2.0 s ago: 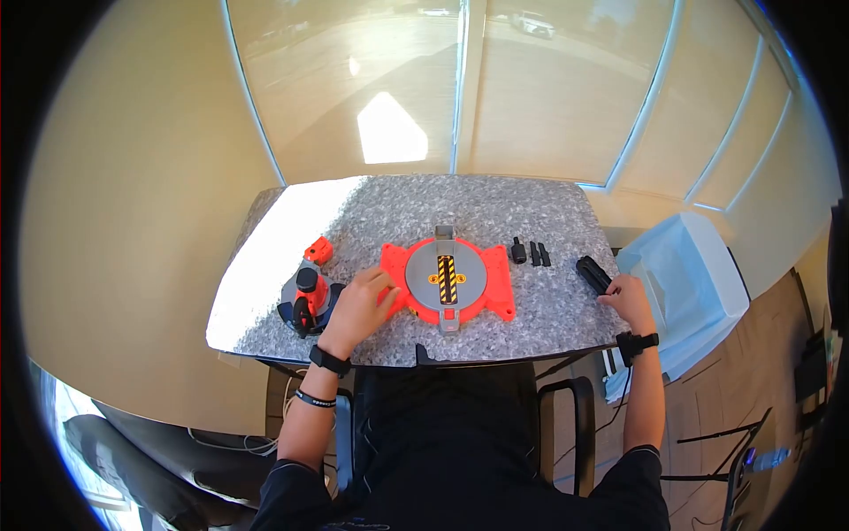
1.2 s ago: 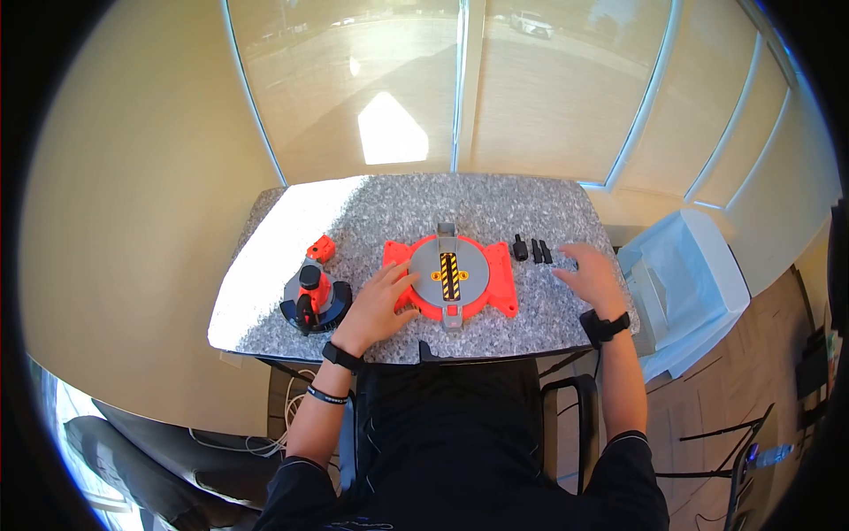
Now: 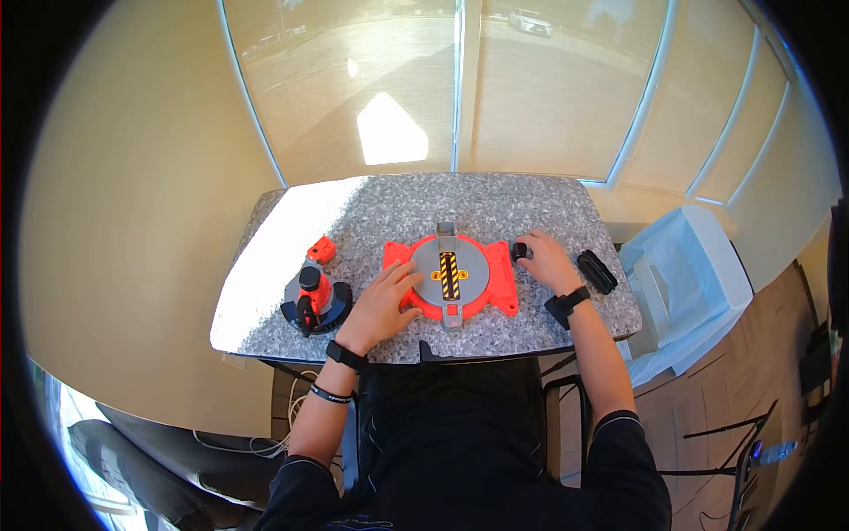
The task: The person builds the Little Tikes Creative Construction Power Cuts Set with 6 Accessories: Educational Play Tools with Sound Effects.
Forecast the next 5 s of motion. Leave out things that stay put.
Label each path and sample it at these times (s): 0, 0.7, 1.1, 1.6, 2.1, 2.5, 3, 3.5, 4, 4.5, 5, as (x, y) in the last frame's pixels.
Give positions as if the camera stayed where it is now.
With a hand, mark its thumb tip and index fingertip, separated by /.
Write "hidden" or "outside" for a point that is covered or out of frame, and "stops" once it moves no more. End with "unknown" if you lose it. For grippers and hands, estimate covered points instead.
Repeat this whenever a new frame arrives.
red and gray toy miter saw base: (450, 275) (449, 275) (449, 275) (431, 263) stops
black screw knob: (519, 250) (508, 269) (501, 292) (488, 302) (488, 314) (482, 315) stops
right hand: (522, 259)/(520, 240) (512, 279)/(508, 256) (500, 304)/(494, 284) (492, 311)/(480, 290) (491, 320)/(481, 304) (483, 325)/(473, 307) (473, 324)/(473, 298) (472, 325)/(474, 298) (474, 317)/(476, 302) stops

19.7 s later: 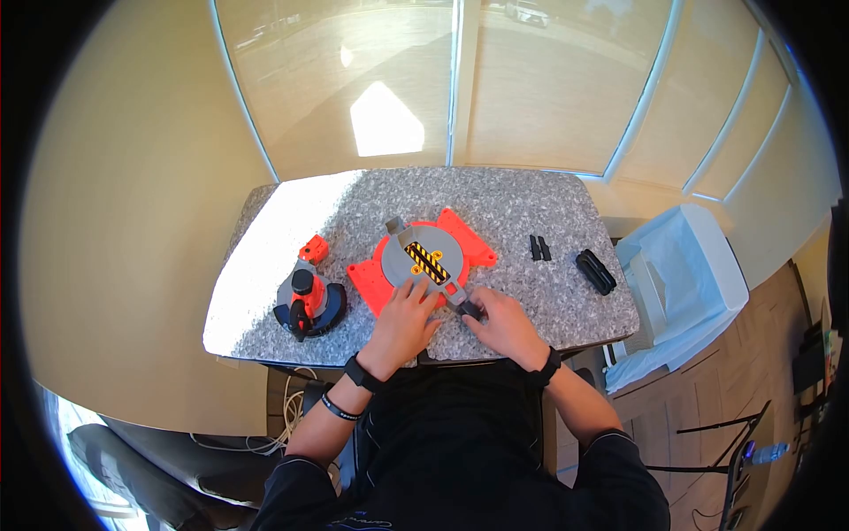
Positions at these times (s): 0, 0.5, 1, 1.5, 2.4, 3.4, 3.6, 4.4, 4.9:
red and gray toy miter saw base: (424, 262) (425, 262) hidden hidden hidden (425, 262) (426, 263) (428, 264) (442, 275)
black screw knob: (470, 311) (470, 310) (470, 312) (471, 311) (472, 310) (473, 310) (473, 310) (469, 315) (461, 339)
right hand: (467, 316)/(471, 294) (465, 316)/(476, 306) (465, 319)/(474, 301) (466, 316)/(472, 301) (467, 311)/(469, 300) (465, 313)/(471, 304) (465, 310)/(472, 301) (491, 294)/(495, 268) (498, 291)/(504, 274)

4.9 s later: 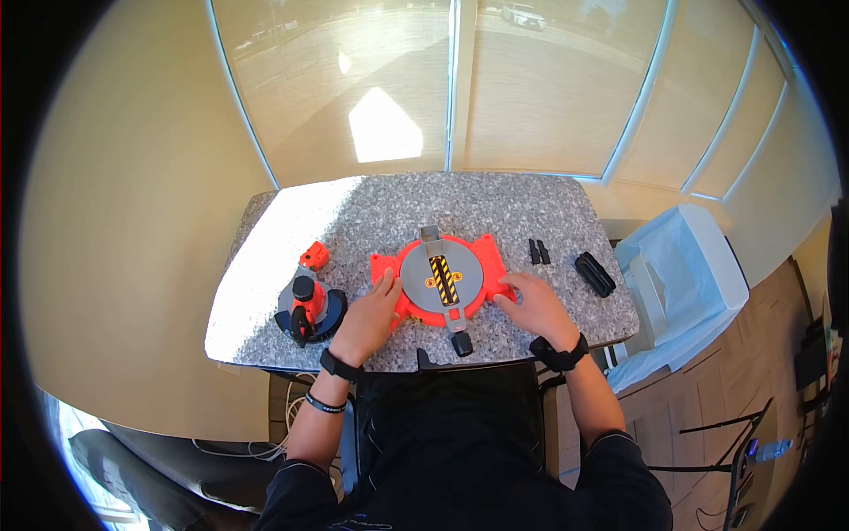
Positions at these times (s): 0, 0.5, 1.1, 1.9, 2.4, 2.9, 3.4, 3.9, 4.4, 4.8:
thin black saw fence piece: (543, 252) (543, 252) (541, 250) (539, 241) (498, 249) (482, 263) stops
right hand: (498, 295)/(503, 278) (532, 263)/(533, 259) (543, 253)/(552, 246) (539, 255)/(547, 247) (510, 250)/(507, 244) (497, 261)/(492, 257) stops

